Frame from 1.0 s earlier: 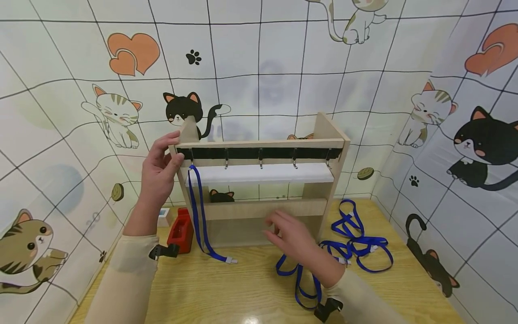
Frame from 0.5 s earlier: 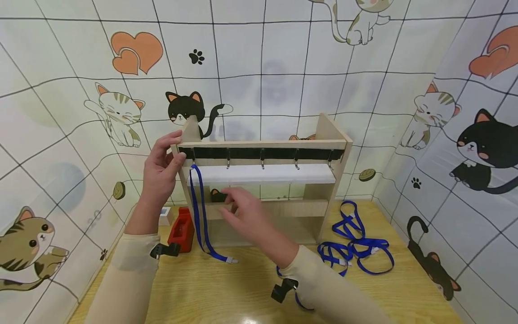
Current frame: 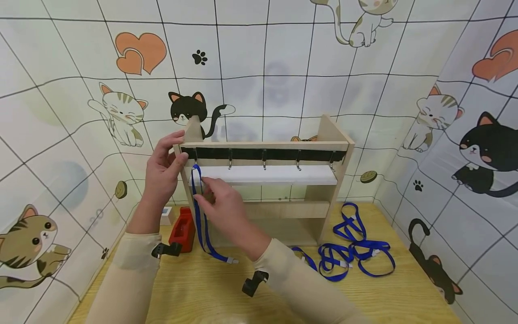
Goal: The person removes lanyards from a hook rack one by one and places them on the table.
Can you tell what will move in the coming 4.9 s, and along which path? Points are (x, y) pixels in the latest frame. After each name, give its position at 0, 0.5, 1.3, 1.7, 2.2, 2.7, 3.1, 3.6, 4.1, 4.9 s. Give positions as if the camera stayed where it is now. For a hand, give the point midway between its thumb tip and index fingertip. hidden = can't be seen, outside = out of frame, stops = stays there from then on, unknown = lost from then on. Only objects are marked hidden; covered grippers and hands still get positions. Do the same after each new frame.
blue lanyard: (202, 221) (198, 229) (200, 227) (203, 222) (212, 215) (236, 218) (256, 217) (268, 212) (253, 231) (247, 274)
right hand: (200, 189) (190, 194) (195, 200) (197, 191) (208, 186) (237, 184) (256, 181) (268, 181) (252, 203) (251, 245)

